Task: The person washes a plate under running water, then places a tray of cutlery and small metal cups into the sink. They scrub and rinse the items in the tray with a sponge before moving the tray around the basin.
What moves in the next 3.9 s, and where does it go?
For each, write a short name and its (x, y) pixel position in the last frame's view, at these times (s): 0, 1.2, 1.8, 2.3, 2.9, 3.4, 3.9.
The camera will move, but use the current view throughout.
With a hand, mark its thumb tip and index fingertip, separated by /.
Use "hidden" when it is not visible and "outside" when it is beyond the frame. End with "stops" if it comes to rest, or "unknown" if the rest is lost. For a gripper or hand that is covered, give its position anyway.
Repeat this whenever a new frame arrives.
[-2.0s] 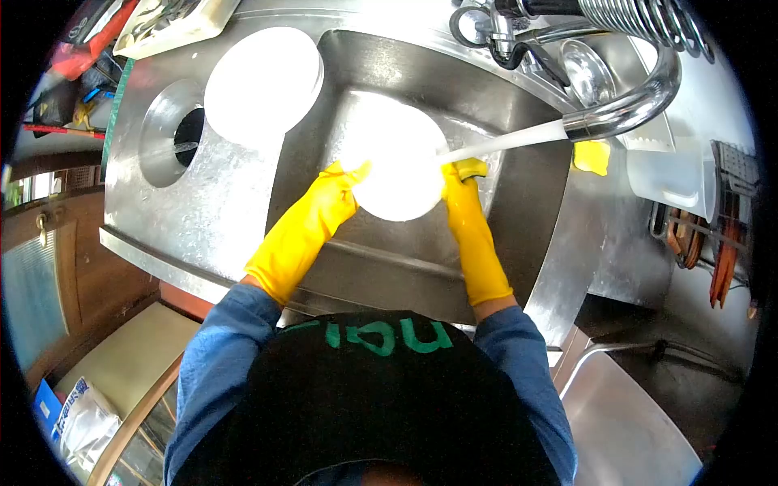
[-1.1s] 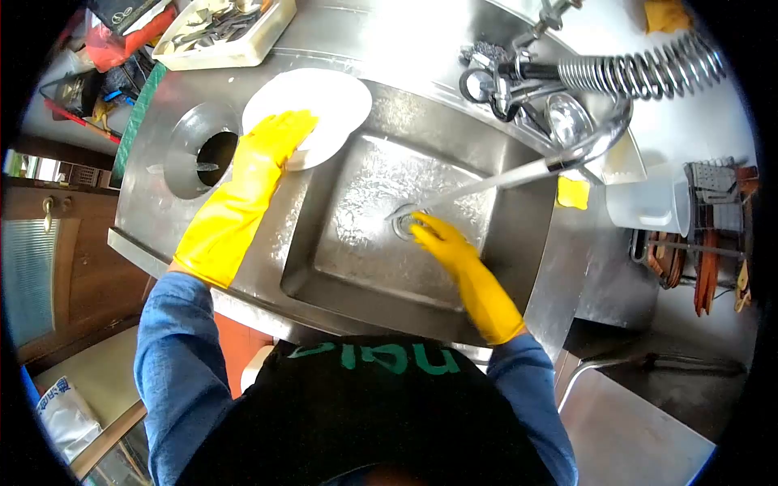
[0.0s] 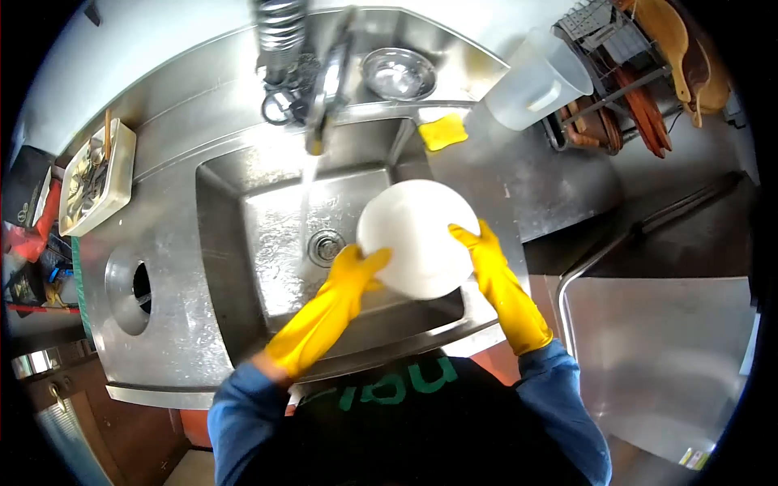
white plate: (419, 238) (469, 171) stops
stack of white plates: (419, 242) (465, 174) stops
white plastic tray of cutlery: (96, 177) (96, 177) (108, 192) (182, 263) (341, 279) (327, 286) (323, 290)
small metal cup: hidden hidden hidden hidden (300, 338) (290, 326) (278, 323)
left hand: (385, 250)/(373, 252) (123, 330)/(123, 319) (70, 219)/(73, 218) (137, 288)/(138, 263) (279, 314)/(271, 285) (270, 298)/(268, 293) (204, 235)/(191, 213)
right hand: (449, 226)/(455, 218) (126, 174)/(143, 175) (145, 183)/(149, 181) (261, 252)/(267, 249) (426, 260)/(423, 251) (392, 299)/(400, 297) (301, 273)/(295, 262)

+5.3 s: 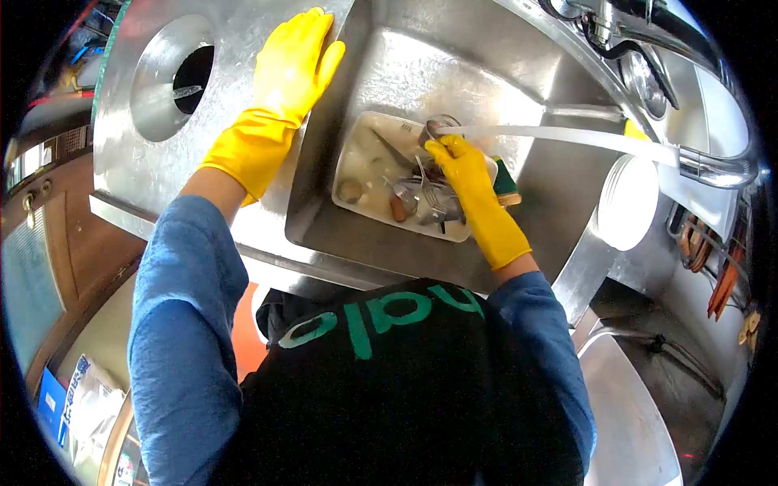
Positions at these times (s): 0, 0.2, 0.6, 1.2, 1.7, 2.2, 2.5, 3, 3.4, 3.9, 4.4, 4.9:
small metal cup: (434, 131) (442, 135) (445, 137) (433, 170) (433, 167) (433, 127) (442, 135) (447, 136) (451, 137) (461, 124) (411, 107) (412, 117)
small metal cup: hidden hidden hidden hidden hidden (454, 119) (470, 118) (497, 115) (520, 114) (514, 133) (456, 124) (483, 141)
left hand: (337, 43)/(328, 18) (338, 45)/(325, 18) (336, 44)/(324, 17) (336, 42)/(326, 16) (356, 64)/(354, 34) (438, 105)/(443, 109) (449, 118)/(451, 114) (453, 128)/(449, 113) (448, 120)/(460, 120) (463, 105)/(472, 103) (421, 97)/(409, 80) (426, 124)/(410, 104)
right hand: (435, 142)/(435, 147) (442, 152)/(446, 142) (450, 150)/(455, 144) (457, 156)/(446, 163) (435, 168)/(441, 167) (441, 142)/(445, 137) (450, 138)/(455, 130) (446, 145)/(452, 147) (514, 134)/(519, 127) (505, 150)/(509, 148) (451, 152)/(453, 146) (495, 142)/(484, 138)

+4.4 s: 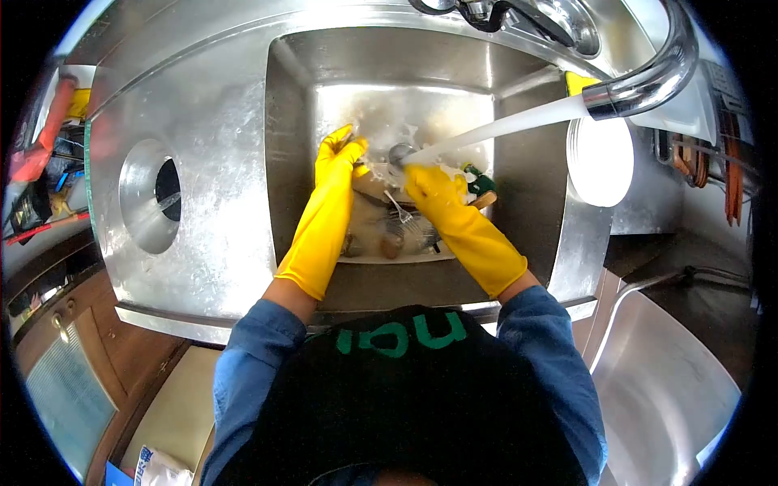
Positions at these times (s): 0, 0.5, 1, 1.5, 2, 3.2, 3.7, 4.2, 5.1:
small metal cup: (357, 156) (366, 161) (379, 183) stops
small metal cup: (402, 156) (434, 162) (421, 163) (407, 165) (394, 166) (417, 203) stops
small metal cup: (327, 251) (327, 251) (327, 251) (327, 251) (327, 251) (327, 251) (327, 251) (327, 251) (365, 253)
left hand: (365, 142)/(350, 129) (382, 162)/(363, 148) (366, 187)/(351, 183) (387, 192)/(390, 196) (381, 148)/(395, 149) (284, 168)/(266, 138) stops
right hand: (410, 181)/(410, 175) (447, 155)/(438, 155) (416, 180)/(416, 177) (443, 206)/(447, 199) (405, 182)/(408, 177) (344, 236)/(343, 231) (341, 240)/(347, 235) (361, 229)/(362, 225) (377, 239)/(375, 235)

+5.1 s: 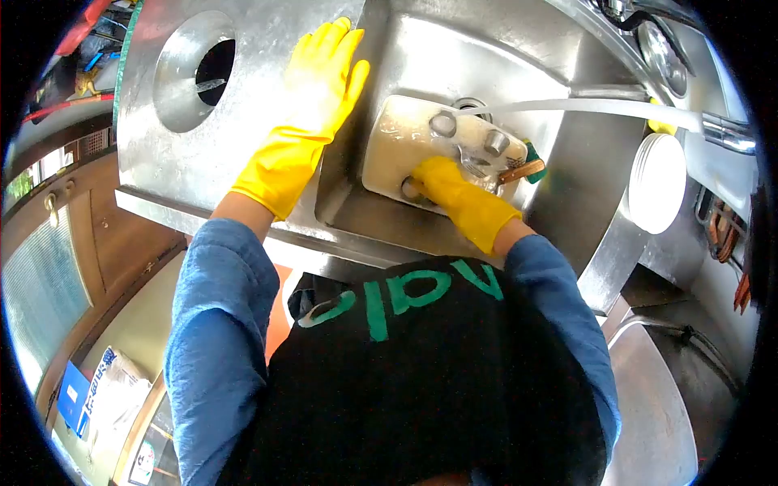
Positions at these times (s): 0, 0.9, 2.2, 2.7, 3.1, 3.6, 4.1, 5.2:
white plastic tray of cutlery: (442, 156) (442, 156) (442, 156) (442, 156) (442, 156) (444, 160) (440, 154) (468, 139)
small metal cup: (496, 143) (496, 143) (496, 143) (496, 143) (496, 143) (503, 141) (487, 116) hidden
small metal cup: (412, 188) (386, 176) (386, 179) (428, 89) (476, 215) hidden hidden hidden
left hand: (363, 62)/(359, 31) (360, 61)/(357, 30) (360, 60)/(357, 31) (362, 59)/(359, 31) (361, 59)/(357, 32) (392, 103)/(373, 86) (369, 126)/(362, 123) (391, 159)/(389, 132)
right hand: (418, 183)/(417, 178) (503, 105)/(502, 108) (401, 184)/(404, 184) (430, 98)/(426, 104) (482, 207)/(479, 214) (508, 182)/(515, 188) (504, 125)/(515, 128) (478, 116)/(497, 95)

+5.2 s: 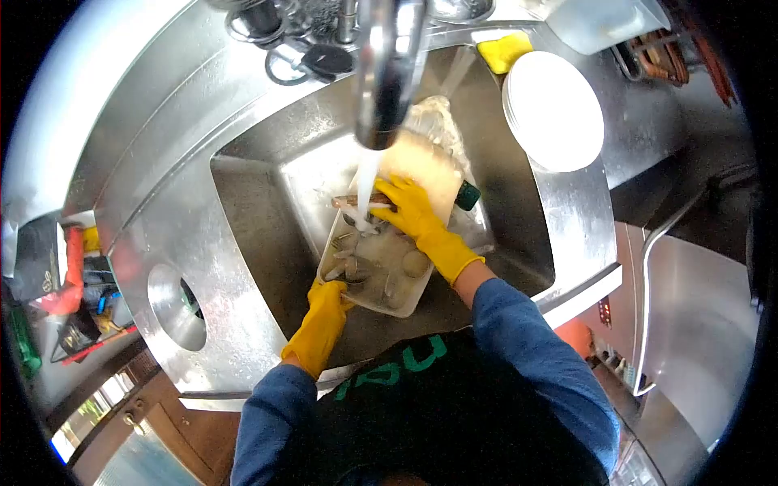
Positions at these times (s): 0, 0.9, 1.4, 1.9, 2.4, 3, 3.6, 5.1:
white plastic tray of cutlery: (389, 226) (383, 230) (375, 236) (376, 241) (376, 240) (373, 240) (366, 241) (357, 197)
left hand: (346, 286)/(334, 264) (344, 295)/(342, 292) (339, 302)/(342, 298) (352, 320)/(347, 305) (349, 307)/(346, 295) (343, 302)/(337, 284) (328, 266)/(331, 271) (296, 197)/(293, 183)
right hand: (373, 210)/(374, 180) (368, 210)/(363, 183) (363, 213)/(354, 189) (365, 211)/(356, 189) (363, 207)/(354, 189) (363, 201)/(354, 182) (360, 200)/(351, 180) (378, 158)/(388, 135)

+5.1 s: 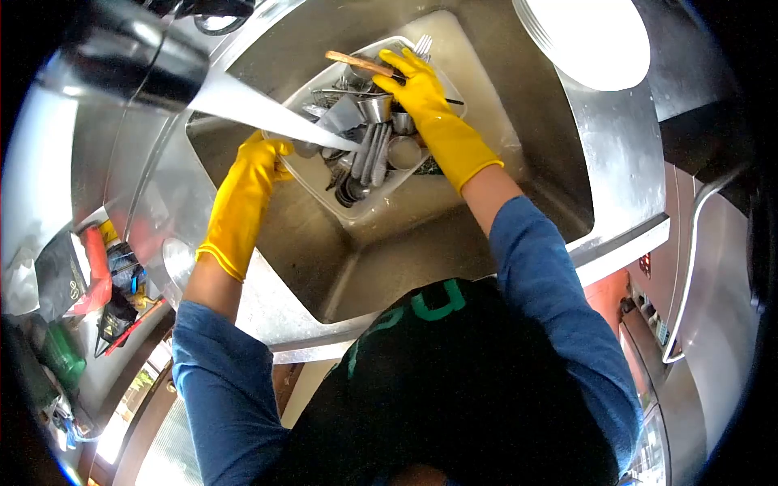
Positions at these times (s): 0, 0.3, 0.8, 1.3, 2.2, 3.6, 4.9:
white plastic tray of cutlery: (356, 128) (358, 118) (363, 105) (367, 104) (364, 163) (350, 198) (377, 173)
left hand: (287, 140)/(284, 125) (281, 107)/(272, 88) (286, 79)/(278, 59) (291, 80)/(286, 63) (298, 203)/(293, 179) (294, 229)/(290, 215) (325, 228)/(310, 206)
right hand: (375, 81)/(383, 54) (377, 77)/(394, 51) (398, 62)/(418, 43) (401, 62)/(421, 41) (360, 119)/(361, 92) (348, 154)/(340, 128) (377, 114)/(370, 83)

